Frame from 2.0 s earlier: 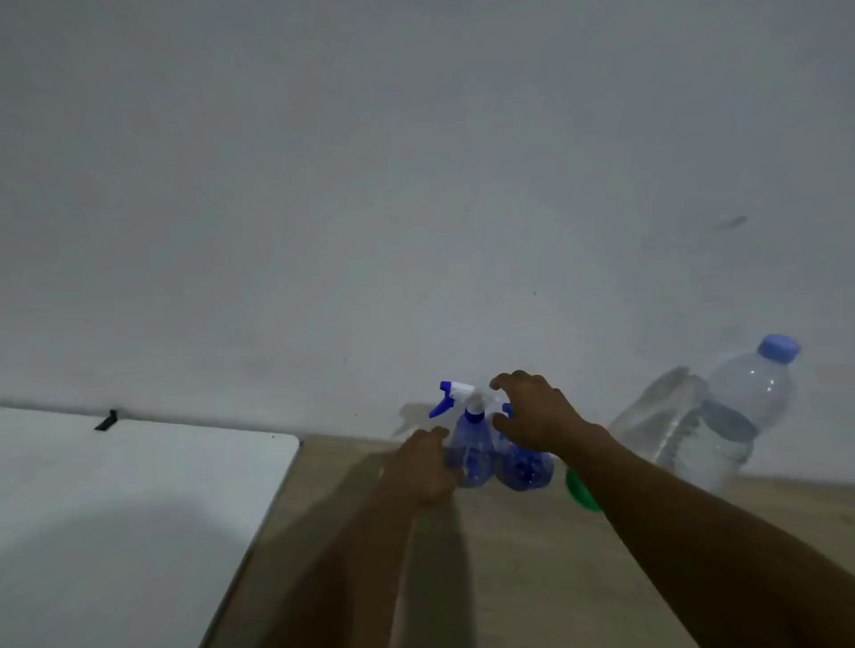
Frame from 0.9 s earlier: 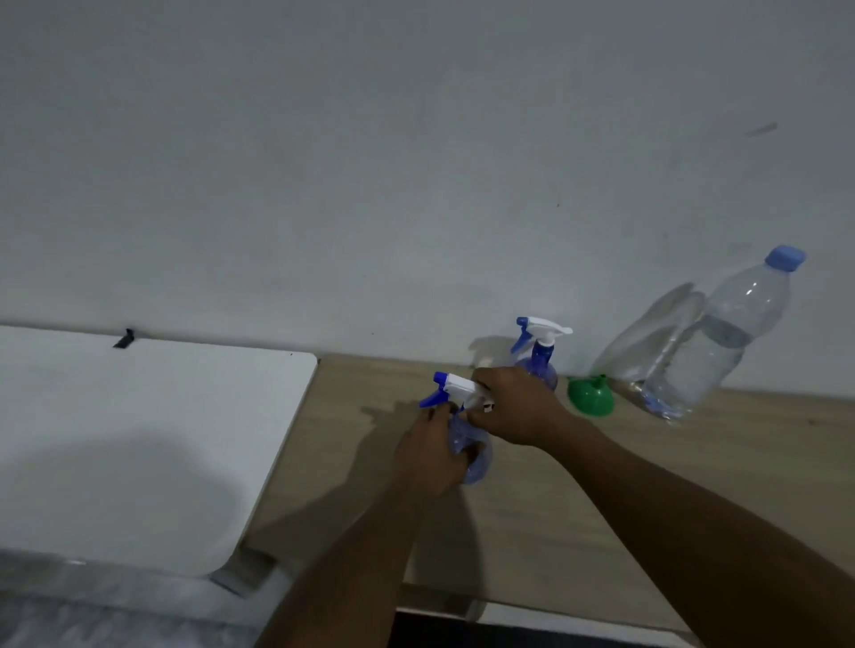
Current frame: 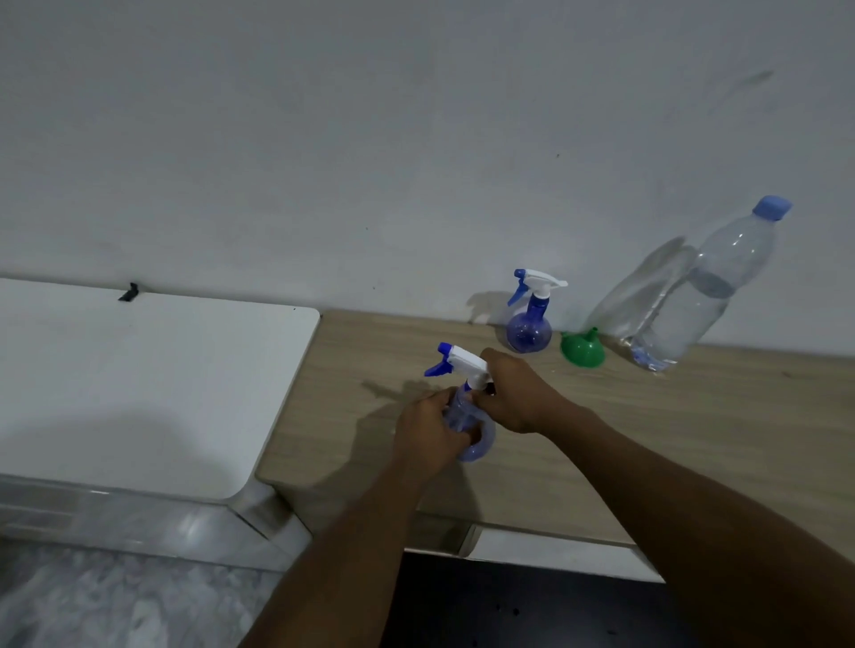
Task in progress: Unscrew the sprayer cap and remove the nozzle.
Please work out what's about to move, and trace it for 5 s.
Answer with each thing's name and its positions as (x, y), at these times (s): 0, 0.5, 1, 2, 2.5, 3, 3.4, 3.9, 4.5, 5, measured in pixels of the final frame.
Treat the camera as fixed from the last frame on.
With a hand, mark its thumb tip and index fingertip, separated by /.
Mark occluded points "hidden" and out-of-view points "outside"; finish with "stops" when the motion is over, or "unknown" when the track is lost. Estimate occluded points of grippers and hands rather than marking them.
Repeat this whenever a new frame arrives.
translucent blue spray bottle body: (470, 425) (471, 423) (471, 423) (471, 423) (470, 420) (472, 422) (472, 424) (480, 416) (480, 414) (493, 404)
white and blue spray nozzle with tube: (464, 362) (463, 360) (461, 362) (469, 355) (468, 352) (470, 355) (474, 351) (579, 265) (561, 400) (551, 407)
left hand: (475, 427)/(464, 408) (478, 421)/(461, 400) (483, 425)/(460, 405) (479, 419)/(461, 399) (480, 421)/(463, 399) (476, 418)/(462, 403) (476, 421)/(463, 404) (493, 427)/(472, 399) (489, 427)/(473, 395) (502, 414)/(484, 384)
right hand: (469, 394)/(478, 376) (467, 388)/(468, 359) (461, 389)/(469, 355) (464, 395)/(471, 352) (468, 392)/(470, 351) (466, 394)/(473, 352) (463, 393)/(470, 351) (577, 279)/(584, 280) (562, 410)/(572, 411) (563, 394)/(581, 364)

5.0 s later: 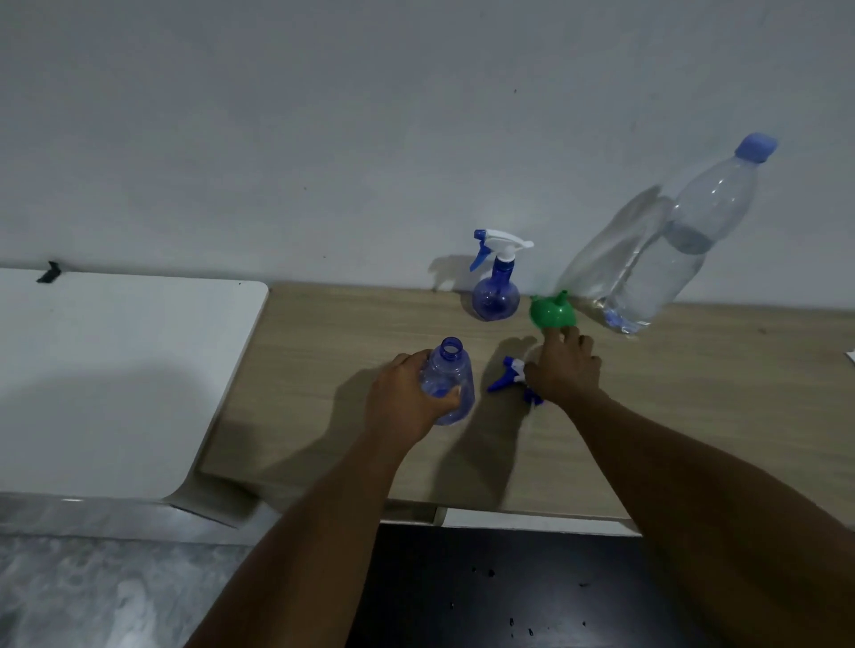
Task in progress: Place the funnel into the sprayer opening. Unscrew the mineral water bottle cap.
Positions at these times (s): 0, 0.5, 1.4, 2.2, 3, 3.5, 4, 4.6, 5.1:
green funnel: (552, 311) (539, 324) (512, 315) (461, 336) stops
large clear water bottle: (681, 240) (681, 240) (681, 240) (681, 240) (681, 240) (681, 240) (684, 243) (669, 275) (635, 347)
light blue bottle cap: (756, 147) (756, 147) (756, 147) (756, 147) (756, 147) (756, 147) (756, 147) (747, 169) (723, 224)
left hand: (459, 393)/(441, 360) (460, 389)/(441, 356) (460, 407)/(440, 378) (460, 407)/(441, 383) (468, 407)/(434, 367) (554, 459)/(537, 466) (726, 259)/(664, 224) (728, 255)/(660, 222) (704, 340)/(628, 279)
right hand: (528, 365)/(548, 332) (548, 328)/(552, 309) (528, 280)/(502, 296) (463, 364)/(487, 326) (466, 344)/(491, 302) (630, 323)/(629, 337) (767, 148)/(791, 127) (721, 160)/(741, 169) (687, 212)/(720, 224)

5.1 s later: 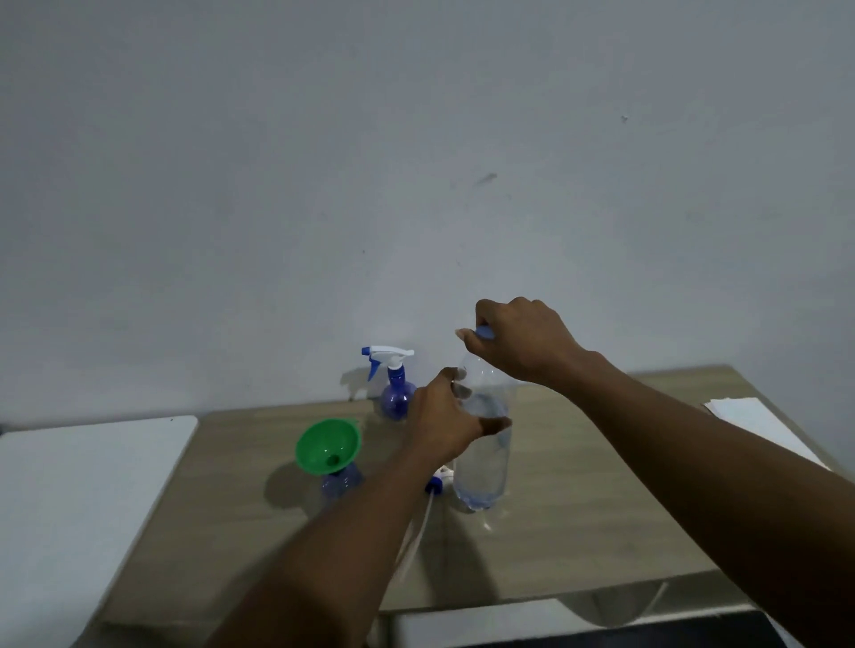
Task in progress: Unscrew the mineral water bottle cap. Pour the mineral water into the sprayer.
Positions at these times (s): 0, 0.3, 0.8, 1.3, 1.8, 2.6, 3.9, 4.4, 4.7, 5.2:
large clear water bottle: (484, 428) (467, 451) (468, 448) (469, 447) (469, 441) (477, 425) (467, 440) (435, 430) (441, 427) (452, 431)
light blue bottle cap: (485, 331) (464, 360) (469, 361) (466, 365) (503, 334) (531, 500) (510, 514) stops
left hand: (511, 415)/(464, 374) (492, 443)/(455, 398) (493, 449)/(458, 399) (492, 447)/(460, 399) (494, 449)/(457, 397) (496, 441)/(459, 393) (361, 491)/(338, 468) stops
right hand: (461, 327)/(491, 330) (442, 360)/(462, 358) (459, 370)/(465, 357) (443, 383)/(443, 327) (497, 339)/(494, 326) (529, 511)/(530, 492) (441, 444)/(467, 405) (419, 462)/(428, 408) (430, 452)/(436, 402) (432, 451)/(433, 402)

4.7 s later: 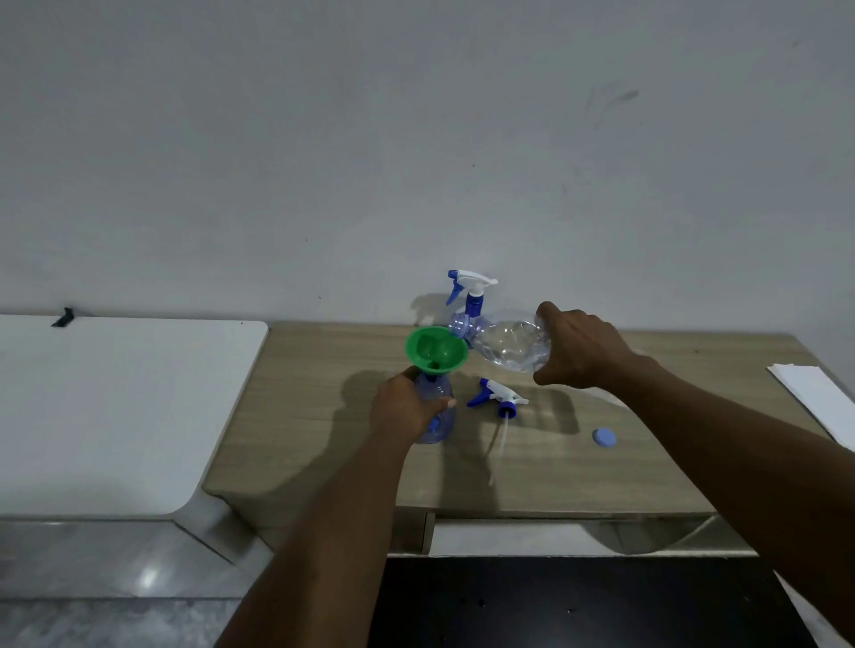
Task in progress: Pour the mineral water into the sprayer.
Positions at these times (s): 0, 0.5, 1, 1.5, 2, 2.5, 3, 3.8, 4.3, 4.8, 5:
large clear water bottle: (550, 349) (564, 354) (565, 351) (568, 349) (570, 347) (563, 355) (562, 364) (571, 356) (574, 354) stops
right hand: (537, 371)/(545, 325) (541, 370)/(544, 325) (539, 367)/(541, 322) (542, 367)/(545, 323) (547, 365)/(548, 320) (541, 374)/(547, 329) (532, 369)/(560, 334) (539, 355)/(586, 330) (542, 377)/(588, 362) (436, 372)/(465, 322) (418, 371)/(437, 320)

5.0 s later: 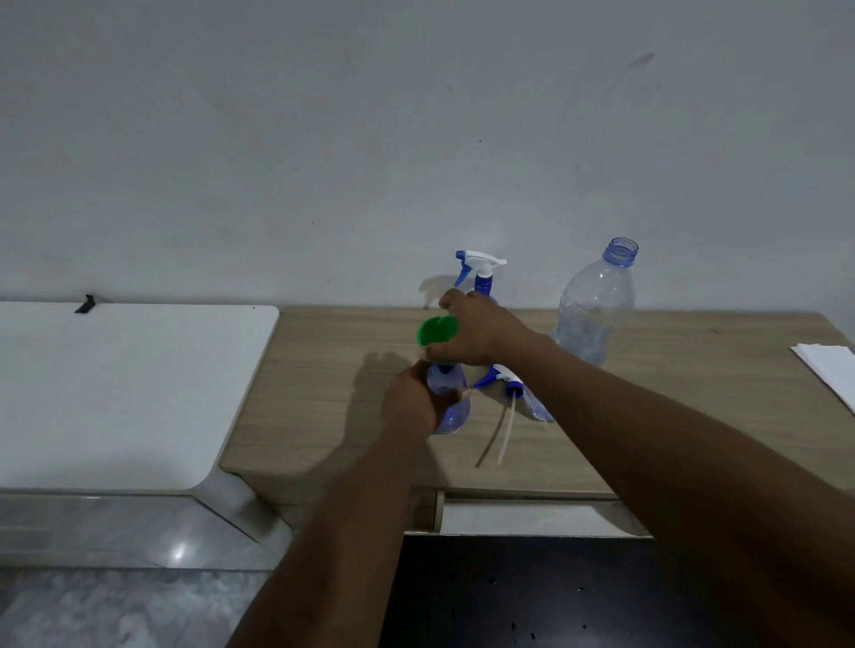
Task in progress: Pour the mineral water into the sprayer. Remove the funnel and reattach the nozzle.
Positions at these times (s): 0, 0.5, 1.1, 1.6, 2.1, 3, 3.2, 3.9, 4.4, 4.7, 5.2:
translucent blue spray bottle body: (449, 398) (449, 398) (449, 394) (448, 393) (448, 392) (433, 382) (429, 377) (426, 376) stops
white and blue spray nozzle with tube: (506, 378) (506, 378) (506, 378) (506, 378) (506, 378) (500, 335) (477, 330) (433, 313) (385, 208) (362, 177) (279, 239)
green funnel: (438, 331) (451, 329) (478, 353) (524, 412) (510, 438) (504, 443) stops
left hand: (465, 386)/(444, 368) (469, 392)/(455, 370) (462, 392)/(445, 370) (470, 393)/(442, 366) (469, 392)/(440, 366) (454, 383)/(423, 353) (448, 383)/(422, 352) (448, 382)/(420, 350) (443, 376)/(423, 354) stops
right hand: (424, 352)/(444, 301) (434, 352)/(444, 308) (472, 344)/(487, 332) (525, 419)/(544, 415) (495, 464)/(525, 432) (485, 386)/(494, 373) (494, 375)/(498, 367) (471, 365)/(501, 365) (462, 261)/(485, 253) (442, 231)/(465, 217) (422, 323)/(442, 303)

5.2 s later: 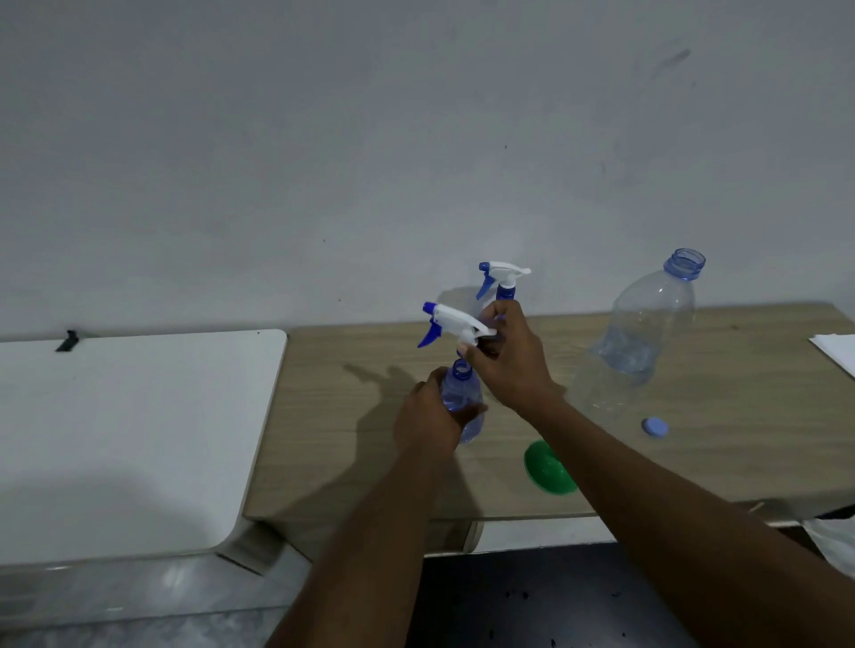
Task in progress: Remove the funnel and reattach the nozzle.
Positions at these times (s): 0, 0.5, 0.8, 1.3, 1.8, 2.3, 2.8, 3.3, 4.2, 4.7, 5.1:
translucent blue spray bottle body: (462, 401) (461, 402) (462, 403) (461, 403) (464, 405) (465, 404) (467, 407) (466, 404) (443, 447) (448, 508) (470, 516)
white and blue spray nozzle with tube: (456, 323) (444, 346) (445, 340) (448, 342) (451, 344) (454, 342) (454, 342) (454, 341) (483, 351) (465, 401) (495, 410)
left hand: (489, 399)/(458, 378) (484, 400)/(458, 380) (482, 402)/(452, 381) (473, 402)/(451, 386) (468, 407)/(454, 392) (481, 405)/(456, 385) (476, 408)/(453, 392) (479, 406)/(455, 388) (466, 444)/(454, 415) (470, 489)/(447, 488) (494, 493)/(471, 492)
right hand: (463, 347)/(484, 324) (459, 365)/(450, 335) (454, 367)/(457, 340) (453, 375)/(458, 343) (451, 374)/(463, 343) (459, 375)/(461, 345) (449, 378)/(462, 341) (460, 376)/(461, 344) (466, 357)/(471, 355) (463, 391)/(452, 404) (482, 389)/(471, 412)

